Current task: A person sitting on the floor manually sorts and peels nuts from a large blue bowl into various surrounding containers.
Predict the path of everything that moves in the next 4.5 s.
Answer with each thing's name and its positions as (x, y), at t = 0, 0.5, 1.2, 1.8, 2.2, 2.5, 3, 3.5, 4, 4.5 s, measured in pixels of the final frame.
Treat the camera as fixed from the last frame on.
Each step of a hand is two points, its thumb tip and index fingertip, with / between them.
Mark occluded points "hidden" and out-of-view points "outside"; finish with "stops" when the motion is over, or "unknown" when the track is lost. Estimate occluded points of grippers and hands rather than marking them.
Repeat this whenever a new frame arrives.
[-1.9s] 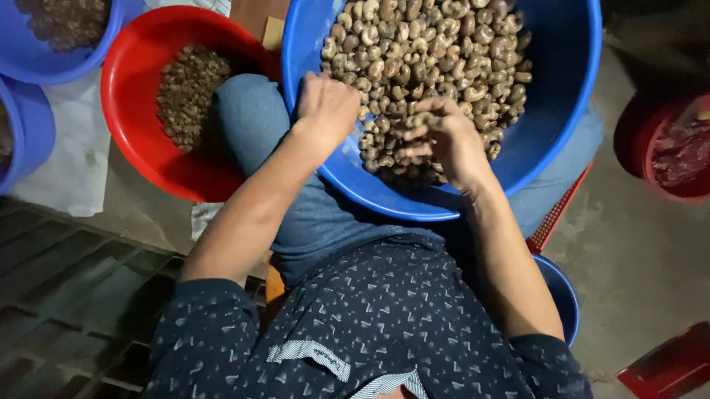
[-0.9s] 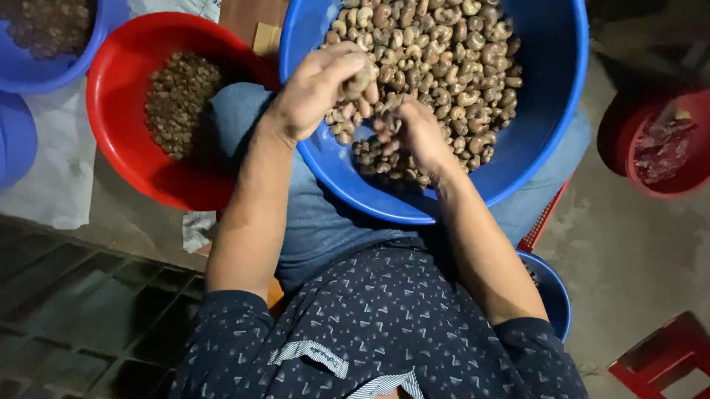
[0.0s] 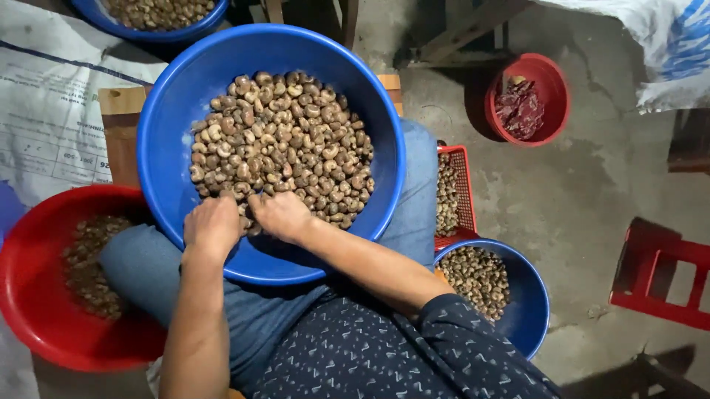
handful of cashew nuts: hidden hidden hidden (230, 187) hidden hidden hidden (230, 204) hidden hidden
left hand: (239, 220)/(226, 209) (243, 214)/(232, 214) (245, 209)/(239, 198) (239, 197)/(242, 190) (230, 175)/(240, 174) (238, 200)/(246, 211) (255, 202)/(250, 193) (228, 179)/(239, 193) (241, 214)/(240, 219) (244, 213)/(242, 216)
right hand: (262, 207)/(261, 204) (268, 208)/(268, 205) (279, 171)/(277, 177) (294, 172)/(296, 182) (285, 212)/(282, 203) (290, 205)/(288, 197) (291, 199)/(293, 191) (272, 200)/(262, 188) (274, 205)/(272, 198) (264, 207)/(260, 202)

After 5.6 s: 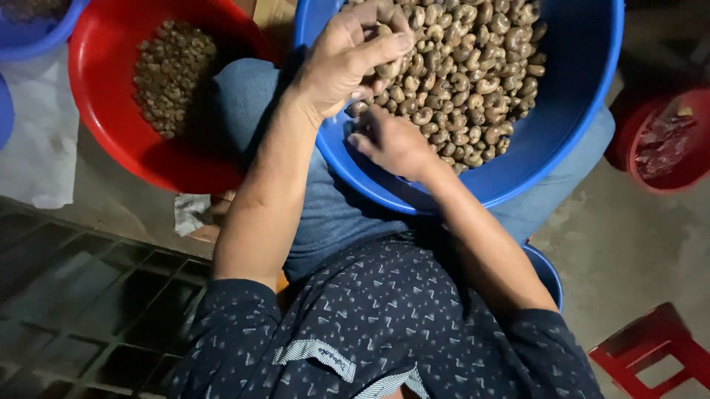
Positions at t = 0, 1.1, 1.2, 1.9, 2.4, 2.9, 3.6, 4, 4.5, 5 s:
handful of cashew nuts: hidden hidden hidden hidden hidden hidden hidden hidden (427, 120) (409, 119)
handful of cashew nuts: (384, 61) hidden hidden hidden (414, 73) (407, 90) (409, 94) (404, 82) (387, 86) hidden
left hand: (404, 44)/(402, 40) (398, 102)/(409, 92) (377, 106)/(387, 103) (398, 107)/(399, 100) (438, 83)/(438, 78) (437, 67)/(439, 73) (433, 75)/(444, 77) (431, 54)/(437, 54) (415, 77)/(416, 75) (450, 107)/(446, 106)
right hand: (358, 138)/(364, 119) (422, 157)/(417, 138) (430, 157)/(423, 141) (442, 120)/(448, 103) (439, 148)/(436, 139) (428, 132)/(430, 118) (417, 131)/(416, 128) (398, 95)/(403, 87) (422, 92)/(422, 93) (425, 82)/(403, 100)

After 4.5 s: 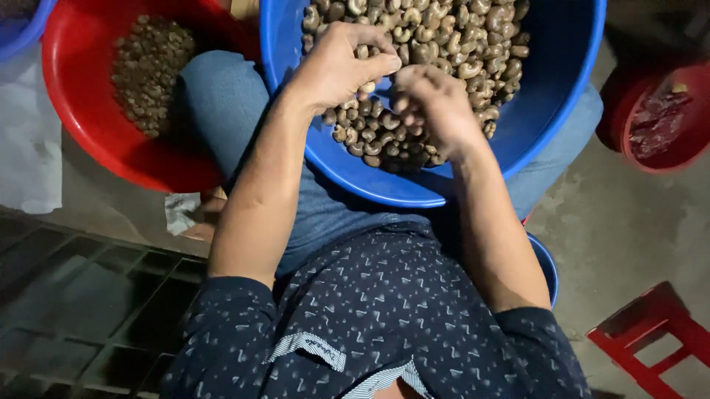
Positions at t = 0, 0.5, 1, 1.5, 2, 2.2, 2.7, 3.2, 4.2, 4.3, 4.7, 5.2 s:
handful of cashew nuts: (410, 109) (391, 109) (405, 123) (538, 250) hidden hidden hidden hidden hidden hidden hidden hidden
left hand: (394, 64)/(396, 62) (432, 96)/(427, 94) (356, 38)/(383, 14) (397, 84)/(404, 77) (356, 112)/(370, 117) (380, 104)/(392, 112) (390, 115)/(388, 122) (377, 99)/(411, 82) (412, 79)/(422, 70) (405, 78)/(413, 77) (419, 76)/(420, 78) (409, 101)/(407, 98)
right hand: (404, 79)/(404, 80) (407, 68)/(386, 88) (423, 80)/(394, 90) (550, 226)/(528, 232) (489, 283)/(497, 279) (501, 245)/(511, 242) (500, 144)/(509, 116) (399, 157)/(407, 117) (425, 156)/(418, 132) (450, 140)/(444, 118) (454, 101)/(465, 103) (453, 107)/(468, 93)

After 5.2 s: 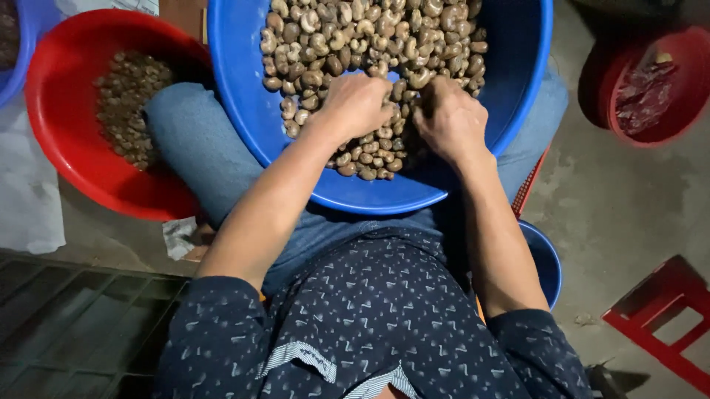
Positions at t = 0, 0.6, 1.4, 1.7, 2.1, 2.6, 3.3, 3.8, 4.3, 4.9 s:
handful of cashew nuts: hidden (470, 100) hidden hidden hidden hidden (447, 75) (441, 78) (435, 80) (424, 81)
left hand: (380, 106)/(378, 104) (336, 118)/(376, 97) (338, 107)/(377, 89) (361, 94)/(372, 93) (372, 72)/(373, 59) (364, 74)/(369, 71) (379, 45)/(389, 43) (374, 67)/(372, 59) (375, 73)/(373, 70) (372, 86)/(374, 84)
right hand: (422, 107)/(435, 91) (497, 91)/(475, 69) (405, 87)/(402, 71) (399, 79)/(404, 63) (409, 91)/(417, 73) (401, 87)/(408, 75) (460, 71)/(448, 50) (388, 69)/(396, 43) (428, 50)/(423, 59) (426, 70)/(426, 56)

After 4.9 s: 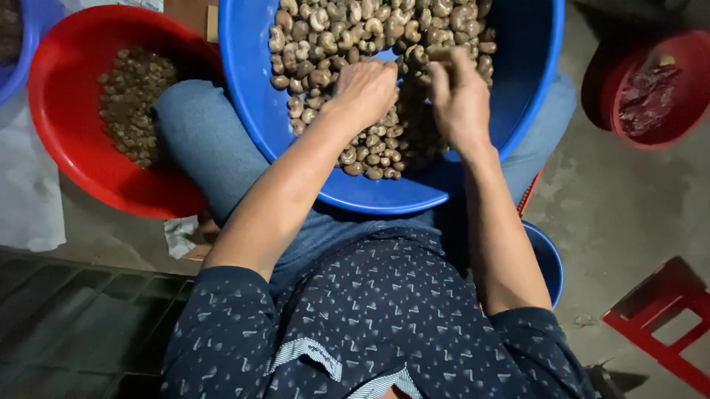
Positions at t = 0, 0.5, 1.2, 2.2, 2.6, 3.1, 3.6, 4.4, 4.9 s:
handful of cashew nuts: (432, 81) (424, 81) hidden hidden hidden (477, 94) (459, 90) (447, 100) (440, 105)
handful of cashew nuts: hidden (375, 52) hidden hidden hidden hidden (366, 40) (374, 40) (379, 40)
left hand: (378, 84)/(381, 83) (385, 67)/(386, 68) (309, 84)/(311, 90) (312, 54)/(324, 46) (365, 56)/(362, 46) (366, 60)/(364, 56) (385, 28)/(379, 48) (362, 58)/(363, 48) (398, 30)/(397, 29)
right hand: (435, 69)/(435, 55) (421, 69)/(424, 55) (356, 97)/(355, 75) (373, 94)/(372, 74) (375, 102)/(381, 90) (508, 62)/(465, 66) (474, 49)/(461, 71) (403, 73)/(406, 45) (424, 76)/(426, 82)

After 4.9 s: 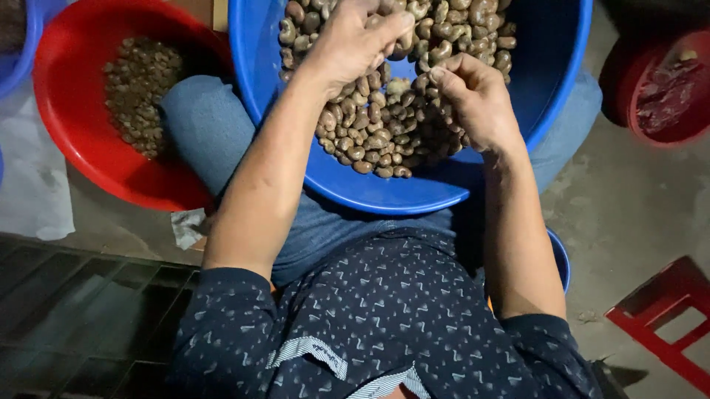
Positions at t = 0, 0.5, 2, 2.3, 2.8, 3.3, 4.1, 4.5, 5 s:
handful of cashew nuts: (450, 102) hidden (457, 88) hidden hidden hidden hidden hidden (439, 99)
handful of cashew nuts: (390, 33) (387, 50) hidden (357, 42) hidden hidden hidden hidden (408, 45)
left hand: (410, 24)/(409, 23) (405, 28)/(403, 39) (357, 58)/(363, 21) (374, 54)/(373, 46) (346, 86)/(348, 69) (342, 62)/(356, 54) (399, 61)/(403, 56) (400, 61)/(399, 64) (415, 29)/(424, 36)
right hand: (436, 72)/(437, 78) (388, 96)/(399, 69) (465, 38)/(455, 56) (408, 64)/(406, 40) (411, 79)/(420, 76) (417, 131)/(404, 109) (444, 103)/(450, 96) (439, 66)/(449, 52) (441, 79)/(433, 83)

